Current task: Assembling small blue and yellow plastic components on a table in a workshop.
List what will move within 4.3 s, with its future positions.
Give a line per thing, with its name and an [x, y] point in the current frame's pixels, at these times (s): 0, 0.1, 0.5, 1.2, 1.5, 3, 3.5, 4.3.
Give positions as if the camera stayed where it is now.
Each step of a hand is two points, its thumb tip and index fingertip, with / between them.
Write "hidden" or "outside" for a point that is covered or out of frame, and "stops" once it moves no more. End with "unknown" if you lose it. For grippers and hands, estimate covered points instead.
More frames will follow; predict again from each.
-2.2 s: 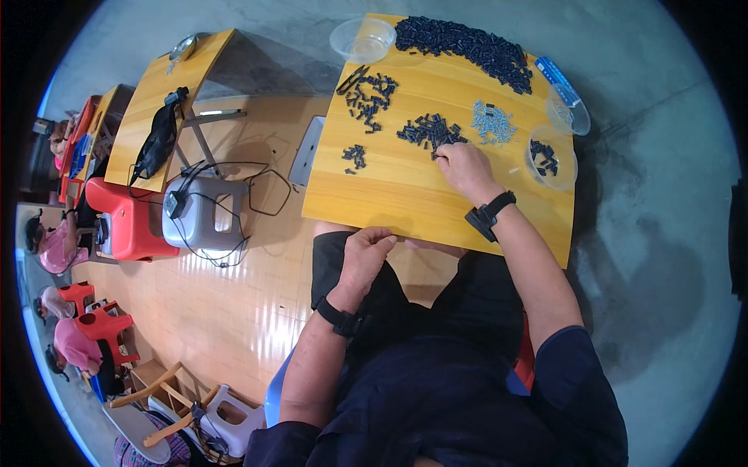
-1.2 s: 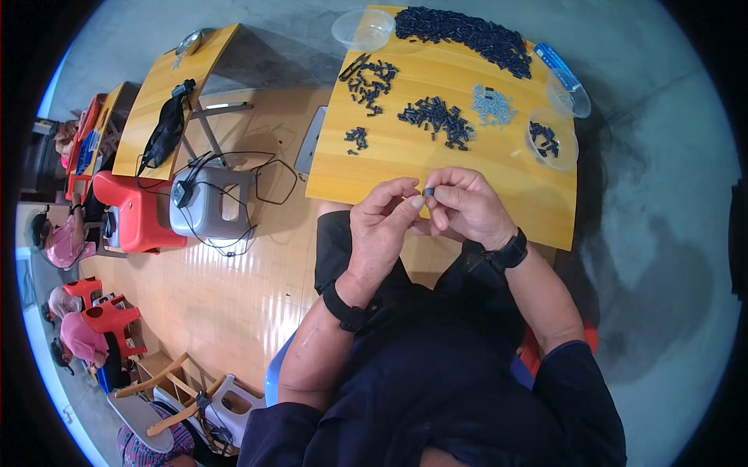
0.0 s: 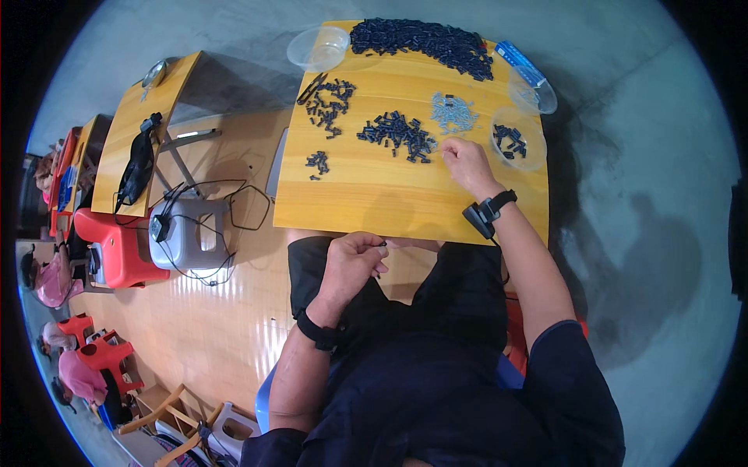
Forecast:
tiny silver metal spring: hidden hidden hidden [433, 177] [401, 214] [381, 239] [385, 240] hidden
left hand: [383, 250]/[383, 246] [383, 250]/[383, 246] [382, 245]/[382, 242] [377, 240]/[383, 231] [381, 245]/[386, 237] [383, 244]/[389, 243] [383, 242]/[388, 243] [378, 243]/[382, 240]
right hand: [447, 153]/[445, 152] [444, 152]/[442, 150] [440, 152]/[441, 152] [436, 176]/[432, 179] [408, 213]/[404, 215] [390, 238]/[387, 236] [394, 241]/[389, 235] [398, 153]/[407, 156]

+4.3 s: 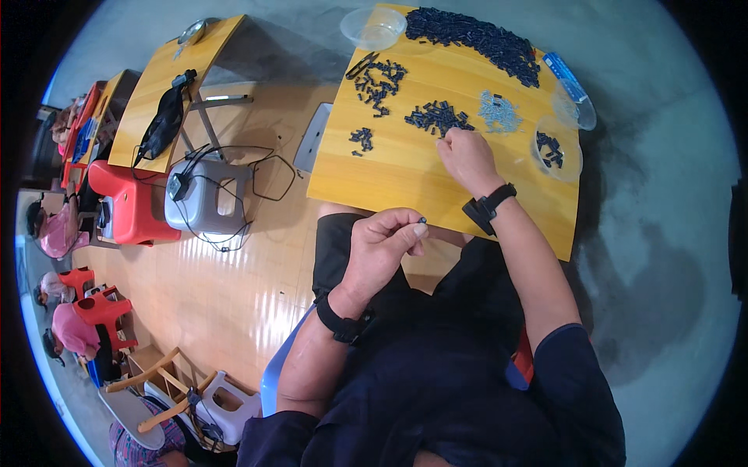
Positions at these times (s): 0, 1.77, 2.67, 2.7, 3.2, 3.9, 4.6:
small dark blue plastic plug: hidden [443, 203] [434, 216] [434, 216] [434, 214] [434, 216] [431, 223]
right hand: [443, 142]/[450, 147] [453, 201]/[448, 199] [443, 215]/[440, 213] [443, 215]/[440, 214] [441, 216]/[439, 216] [441, 216]/[439, 218] [440, 217]/[436, 221]

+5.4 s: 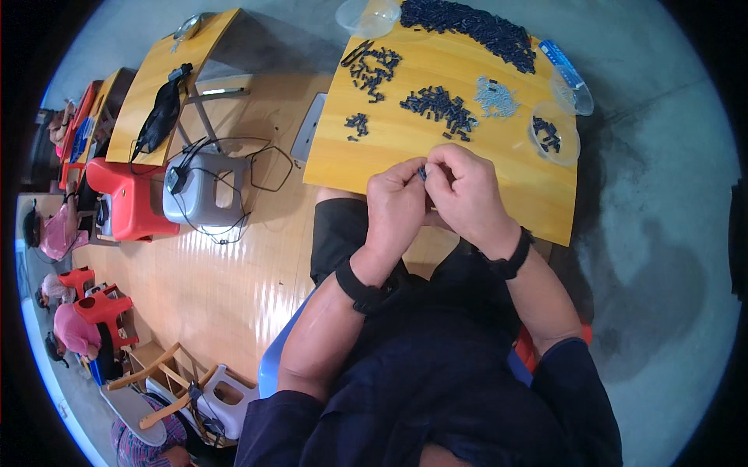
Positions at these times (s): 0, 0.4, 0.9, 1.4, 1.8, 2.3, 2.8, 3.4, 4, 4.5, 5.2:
small dark blue plastic sleeve: [422, 174] [424, 176] [426, 180] [429, 183] [431, 194] [430, 198] [432, 203] [430, 197] [427, 191] [422, 188] [427, 183]
small dark blue plastic plug: [423, 170] [428, 175] [435, 182] [443, 190] [443, 191] [437, 195] [437, 200] [433, 193] [428, 186] [428, 183] [428, 178]
left hand: [421, 174]/[436, 166] [423, 172]/[436, 171] [424, 180]/[434, 176] [426, 192]/[432, 183] [427, 201]/[434, 195] [429, 207]/[435, 199] [430, 208]/[437, 203] [424, 199]/[434, 194] [425, 194]/[435, 191] [423, 191]/[434, 191] [425, 193]/[430, 184]
right hand: [433, 168]/[433, 167] [436, 176]/[433, 170] [428, 186]/[425, 177] [453, 187]/[445, 184] [457, 190]/[452, 190] [448, 189]/[446, 195] [448, 191]/[448, 198] [431, 186]/[430, 193] [432, 173]/[428, 183] [430, 178]/[424, 186] [444, 147]/[433, 200]

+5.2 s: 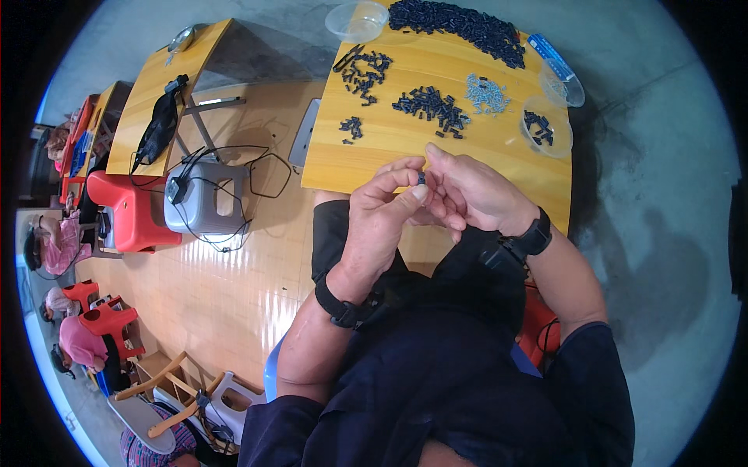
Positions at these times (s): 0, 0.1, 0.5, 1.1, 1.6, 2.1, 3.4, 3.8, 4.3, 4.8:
small dark blue plastic sleeve: [421, 180] [422, 181] [422, 187] [423, 195] [419, 201] hidden [455, 186] hidden hidden hidden
small dark blue plastic plug: [422, 175] [422, 177] [422, 183] [423, 193] hidden hidden [456, 183] hidden hidden hidden
small dark blue plastic sleeve: hidden hidden hidden hidden hidden hidden hidden hidden [439, 134] [424, 152]
left hand: [419, 190]/[424, 181] [419, 190]/[427, 184] [420, 192]/[430, 190] [424, 201]/[433, 191] [422, 205]/[430, 202] [421, 206]/[430, 202] [418, 206]/[422, 197] [406, 209]/[405, 205] [397, 212]/[398, 208] [396, 185]/[398, 184]
right hand: [435, 144]/[428, 196] [433, 144]/[424, 197] [423, 161]/[424, 208] [424, 171]/[428, 217] [423, 179]/[429, 216] [419, 184]/[432, 220] [462, 170]/[453, 200] [536, 113]/[542, 126] [446, 136]/[450, 133] [429, 155]/[432, 156]

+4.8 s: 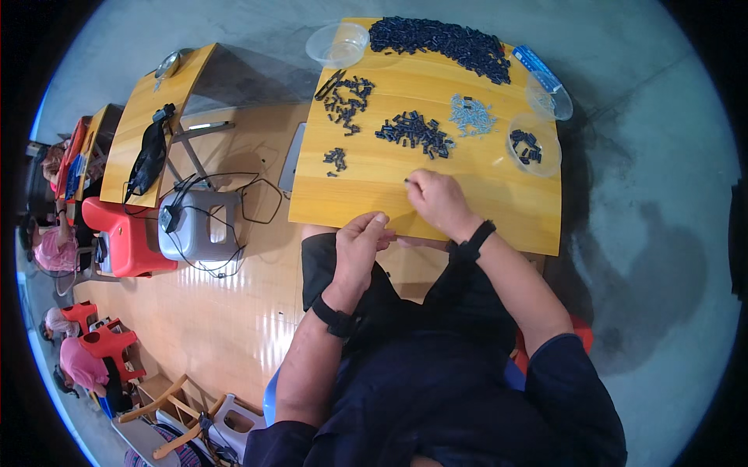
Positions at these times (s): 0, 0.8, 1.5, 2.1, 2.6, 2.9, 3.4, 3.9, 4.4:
small dark blue plastic sleeve: [408, 181] hidden hidden hidden hidden [395, 218] [407, 218] [406, 223] [403, 225]
tiny silver metal spring: hidden hidden hidden hidden hidden [455, 163] [433, 197] [420, 220] [411, 229]
left hand: [381, 217]/[384, 215] [380, 214]/[388, 215] [384, 217]/[391, 220] [384, 217]/[390, 221] [388, 221]/[394, 222] [394, 220]/[400, 219] [401, 222]/[411, 220] [407, 230]/[416, 224] [401, 228]/[413, 234]
right hand: [413, 184]/[417, 184] [426, 200]/[428, 199] [463, 151]/[464, 148] [460, 154]/[461, 153] [464, 155]/[465, 157] [461, 165]/[456, 166] [443, 195]/[437, 196] [429, 217]/[420, 217] [419, 230]/[415, 229]

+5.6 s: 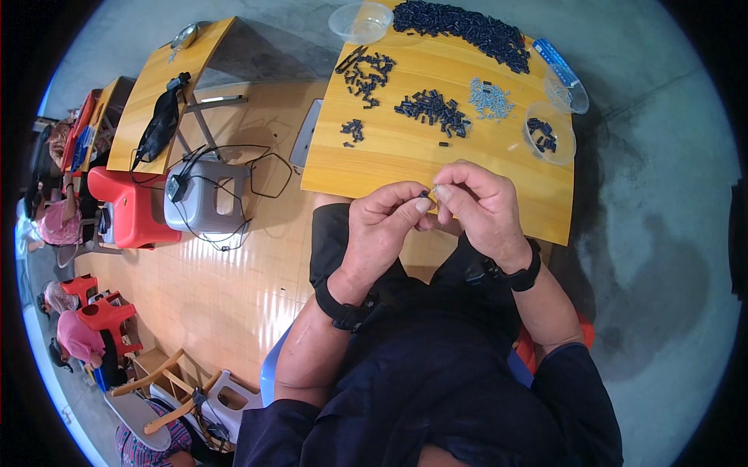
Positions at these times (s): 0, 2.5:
tiny silver metal spring: [434, 189] [427, 208]
left hand: [422, 204]/[428, 194] [426, 215]/[431, 212]
right hand: [445, 188]/[436, 186] [439, 205]/[433, 204]

